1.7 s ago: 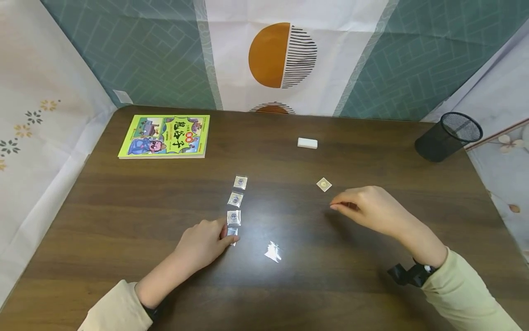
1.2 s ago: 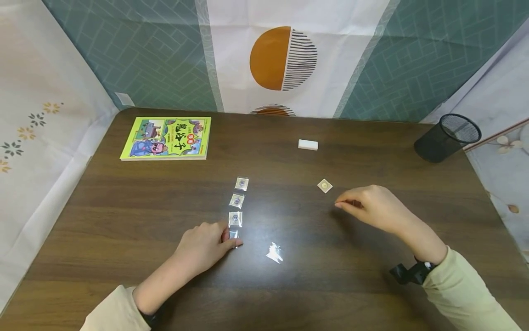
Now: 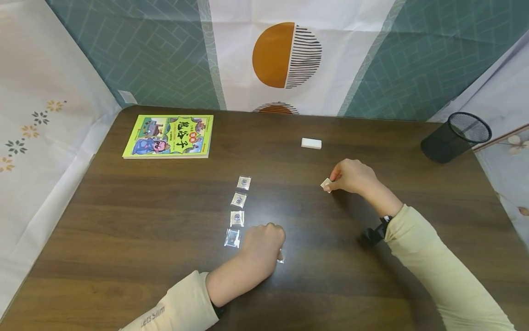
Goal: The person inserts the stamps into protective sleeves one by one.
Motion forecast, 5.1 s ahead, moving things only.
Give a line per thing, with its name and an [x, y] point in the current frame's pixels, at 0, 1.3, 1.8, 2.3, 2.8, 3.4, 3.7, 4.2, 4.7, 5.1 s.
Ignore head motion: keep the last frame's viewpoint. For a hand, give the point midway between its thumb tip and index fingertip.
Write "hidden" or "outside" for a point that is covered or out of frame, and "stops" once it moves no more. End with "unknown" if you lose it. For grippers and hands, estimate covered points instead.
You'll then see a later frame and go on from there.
yellow postage stamp: [326, 185] [334, 155] [341, 154] [327, 164] [303, 185] [303, 191] [302, 196] [304, 196] stops
clear plastic stamp sleeve: [280, 256] [282, 200] [292, 194] [296, 197] stops
left hand: [276, 255] [287, 194] [292, 197] [297, 199] stops
right hand: [327, 186] [333, 158] [343, 158] [328, 168] [305, 190] [305, 195] [306, 201] stops

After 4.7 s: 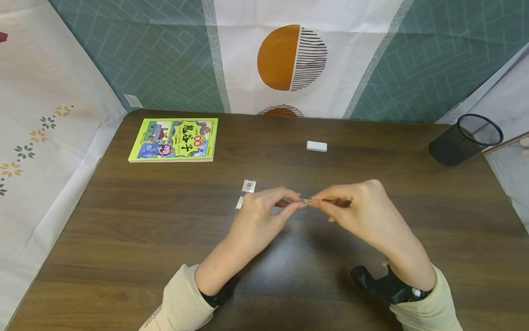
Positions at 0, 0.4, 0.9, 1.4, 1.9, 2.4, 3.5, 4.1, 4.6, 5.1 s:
yellow postage stamp: [311, 201] [311, 205] [308, 207] [307, 196] [307, 199] [302, 199] [302, 201] [301, 204] stops
right hand: [312, 205] [313, 208] [311, 210] [313, 196] [311, 200] [306, 201] [309, 213] [306, 212] [304, 215] [301, 216]

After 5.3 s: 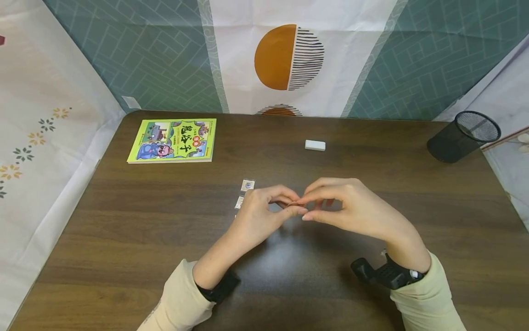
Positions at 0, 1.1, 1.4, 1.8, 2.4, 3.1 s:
yellow postage stamp: [294, 204] [285, 200] [279, 207] [268, 207] [247, 175] [253, 170]
clear plastic stamp sleeve: [294, 204] [285, 199] [279, 207] [268, 207] [247, 174] [253, 169]
left hand: [301, 210] [281, 199] [276, 207] [266, 204] [241, 173] [248, 167]
right hand: [301, 214] [309, 207] [308, 206] [309, 205] [311, 210] [319, 206]

